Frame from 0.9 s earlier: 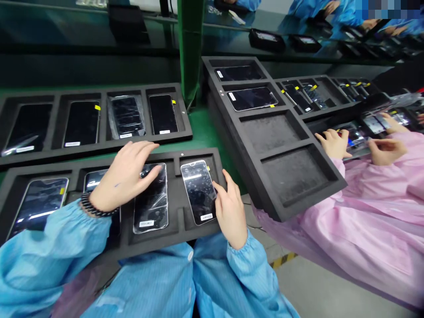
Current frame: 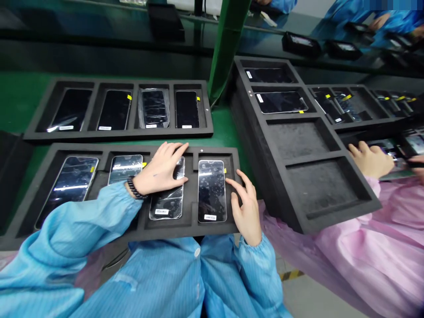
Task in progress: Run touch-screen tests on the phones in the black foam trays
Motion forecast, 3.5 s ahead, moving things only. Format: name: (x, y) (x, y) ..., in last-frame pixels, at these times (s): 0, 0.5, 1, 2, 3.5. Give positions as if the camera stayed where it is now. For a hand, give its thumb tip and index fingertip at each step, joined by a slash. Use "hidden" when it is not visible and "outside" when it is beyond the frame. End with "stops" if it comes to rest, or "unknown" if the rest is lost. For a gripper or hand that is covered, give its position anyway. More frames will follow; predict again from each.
left hand: (187, 176)/(189, 144) (167, 191)/(168, 142) (163, 153)/(167, 145) (170, 159)/(168, 141) (146, 170)/(154, 162)
right hand: (236, 192)/(225, 179) (219, 199)/(230, 167) (230, 176)/(235, 156) (214, 185)/(215, 165) (213, 191)/(209, 177)

